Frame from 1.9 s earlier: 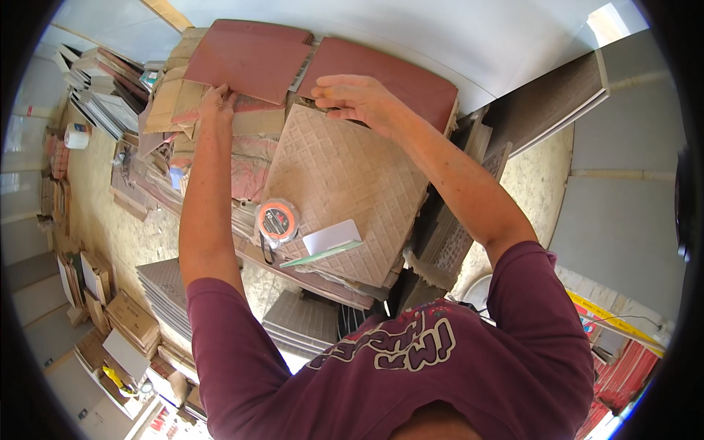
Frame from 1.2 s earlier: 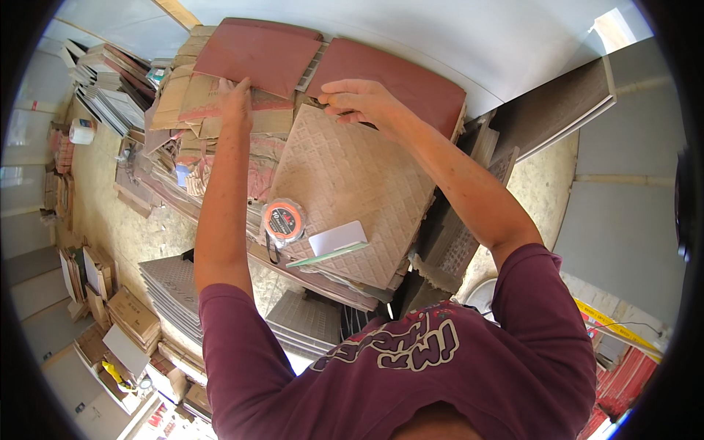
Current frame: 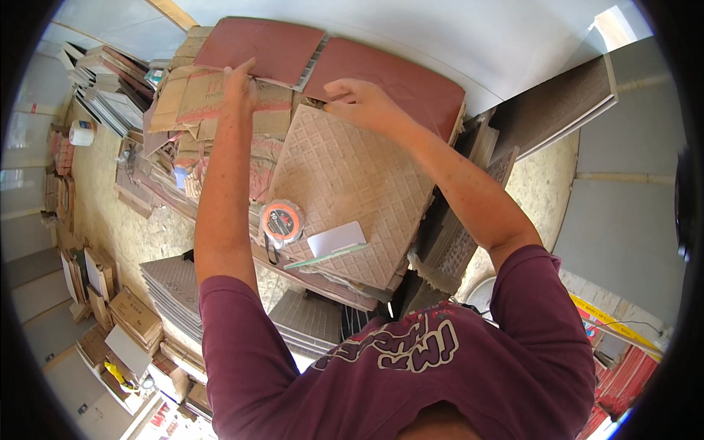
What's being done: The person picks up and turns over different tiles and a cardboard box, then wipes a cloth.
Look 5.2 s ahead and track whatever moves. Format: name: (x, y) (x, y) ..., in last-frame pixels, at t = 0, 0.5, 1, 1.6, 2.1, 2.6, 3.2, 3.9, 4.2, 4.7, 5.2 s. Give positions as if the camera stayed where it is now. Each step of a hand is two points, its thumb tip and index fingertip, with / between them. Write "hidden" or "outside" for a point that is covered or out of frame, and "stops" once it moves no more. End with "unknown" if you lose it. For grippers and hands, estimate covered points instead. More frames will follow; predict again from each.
reddish-brown rectangular tile: (387, 81) (387, 81) (387, 81) (389, 85) (382, 81) (321, 94) (295, 90) (292, 87) (291, 87) (260, 66) (259, 53)
left hand: (249, 59)/(243, 55) (288, 105)/(286, 96) (307, 104)/(306, 88) (310, 99)/(303, 97) (312, 87)/(321, 85) (238, 112)/(242, 103) (219, 118)/(220, 113) (248, 108)/(257, 105) (280, 110)/(292, 108) (248, 87)/(257, 85) (247, 77)/(250, 78)
right hand: (330, 107)/(330, 90) (356, 113)/(348, 83) (360, 102)/(348, 84) (350, 110)/(347, 82) (350, 86)/(355, 61) (363, 70)/(380, 47) (359, 75)/(356, 76) (357, 77)/(352, 80) (353, 79)/(347, 81) (348, 74)/(341, 77) (348, 72)/(339, 75)

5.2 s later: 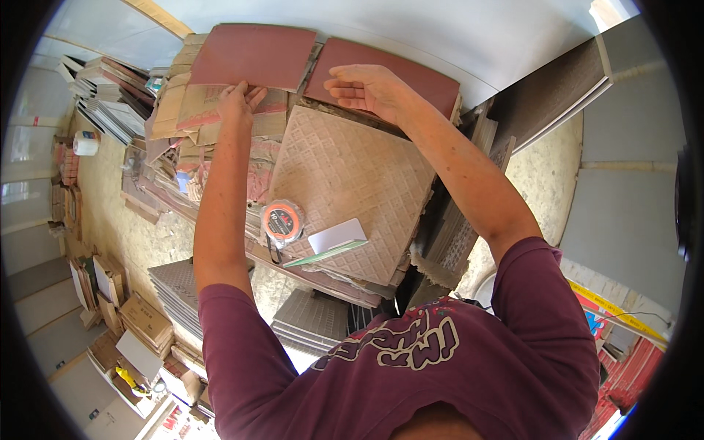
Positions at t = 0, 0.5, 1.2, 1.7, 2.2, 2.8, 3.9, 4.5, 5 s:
reddish-brown rectangular tile: (384, 79) (384, 79) (384, 79) (384, 79) (384, 79) (384, 79) (397, 87) (351, 92) (303, 89)
left hand: (244, 79)/(247, 80) (247, 77)/(242, 74) (259, 63)/(246, 68) (279, 110)/(273, 104) (315, 105)/(302, 91) (314, 105)/(307, 104) (324, 98)/(322, 100) (274, 100)/(281, 92) (223, 113)/(226, 107)
right hand: (341, 70)/(333, 74) (340, 68)/(333, 73) (338, 70)/(331, 73) (358, 108)/(353, 75) (361, 103)/(355, 80) (360, 105)/(355, 80) (353, 106)/(358, 70) (352, 77)/(365, 54) (361, 66)/(381, 44)

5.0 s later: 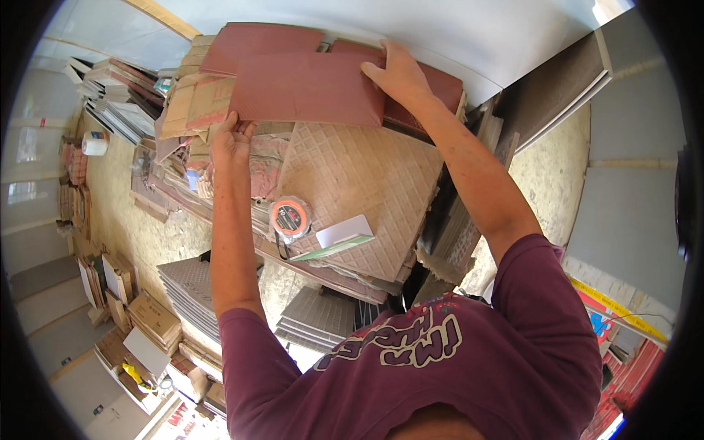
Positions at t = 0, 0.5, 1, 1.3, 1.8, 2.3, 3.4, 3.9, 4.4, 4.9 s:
reddish-brown rectangular tile: (309, 88) (305, 81) (294, 76) (288, 81) (267, 69) (262, 53) hidden (263, 50) stops
left hand: (233, 112)/(235, 107) (233, 106)/(235, 101) (255, 99)/(266, 97) (282, 101)/(295, 100) (253, 89)/(263, 88) (247, 74)/(255, 75) unknown
right hand: (366, 65)/(386, 43) (365, 72)/(365, 69) (356, 73)/(353, 74) (346, 78)/(341, 79) (345, 70)/(342, 73) (349, 64)/(343, 70) (348, 63)/(341, 68) (346, 63)/(339, 66) (341, 73)/(341, 67) (369, 104)/(361, 79)

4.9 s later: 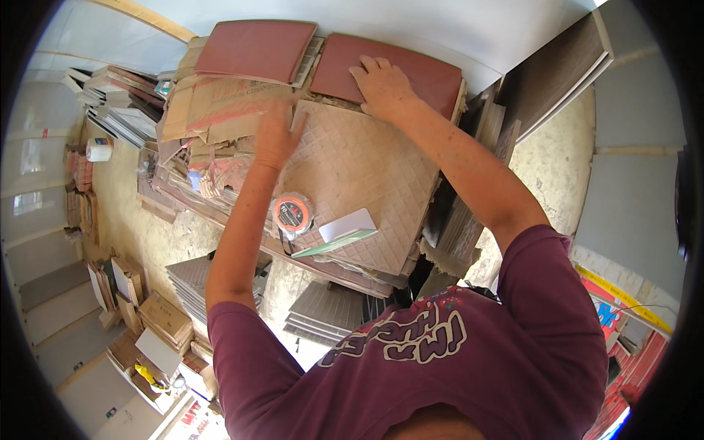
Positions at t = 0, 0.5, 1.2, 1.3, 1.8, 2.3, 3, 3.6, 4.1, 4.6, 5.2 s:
reddish-brown rectangular tile: (387, 74) (387, 74) (387, 74) (387, 74) (387, 74) (392, 73) (336, 78) (299, 81) (300, 72) (291, 74) (265, 68)
left hand: (307, 121)/(297, 99) (324, 114)/(313, 89) (326, 99)/(310, 83) (324, 99)/(309, 82) (324, 91)/(313, 86) (329, 79)/(334, 79) (251, 102)/(255, 93) (226, 123)/(227, 118) (228, 100)/(230, 96) (281, 101)/(293, 97) (252, 90)/(262, 88)
right hand: (367, 96)/(359, 72) (369, 95)/(357, 71) (368, 101)/(356, 66) (368, 99)/(357, 68) (369, 94)/(362, 71) (352, 92)/(357, 51) (359, 51)/(379, 26) (355, 54)/(356, 55) (359, 57)/(356, 59) (350, 61)/(344, 63) (348, 55)/(342, 60)

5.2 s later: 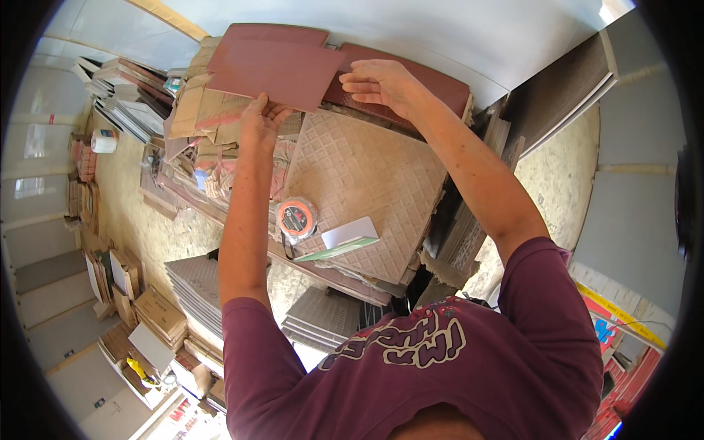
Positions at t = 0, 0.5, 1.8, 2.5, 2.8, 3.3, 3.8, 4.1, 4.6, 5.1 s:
reddish-brown rectangular tile: (276, 73) (267, 55) (267, 50) stops
left hand: (262, 93)/(272, 92) (255, 78)/(258, 75) (306, 81)/(255, 68) unknown
right hand: (359, 64)/(353, 69) (358, 61)/(354, 66) (350, 74)/(346, 74) (349, 73)/(345, 73) (359, 72)/(361, 61) (372, 93)/(375, 79) (376, 106)/(377, 89) (378, 105)/(377, 90) (374, 110)/(377, 91) (382, 112)/(375, 88)

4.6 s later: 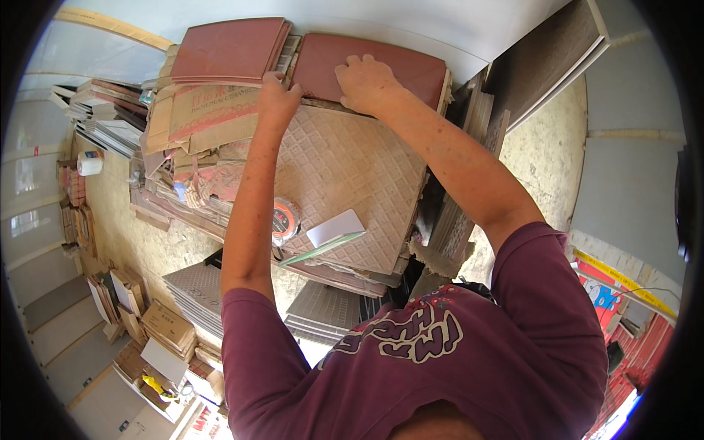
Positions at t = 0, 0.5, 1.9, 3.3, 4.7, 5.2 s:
reddish-brown rectangular tile: (370, 71) (370, 71) (308, 82) (265, 71) (232, 55) (229, 55)
left hand: (297, 83)/(278, 74) (293, 83)/(272, 73) (231, 98)/(231, 85) (204, 101)/(207, 97) (233, 77)/(238, 81) (256, 83)/(216, 85)
right hand: (346, 98)/(347, 77) (355, 98)/(345, 74) (324, 58)/(345, 19) (326, 54)/(321, 57) (313, 62)/(308, 66) (313, 61)/(306, 67)

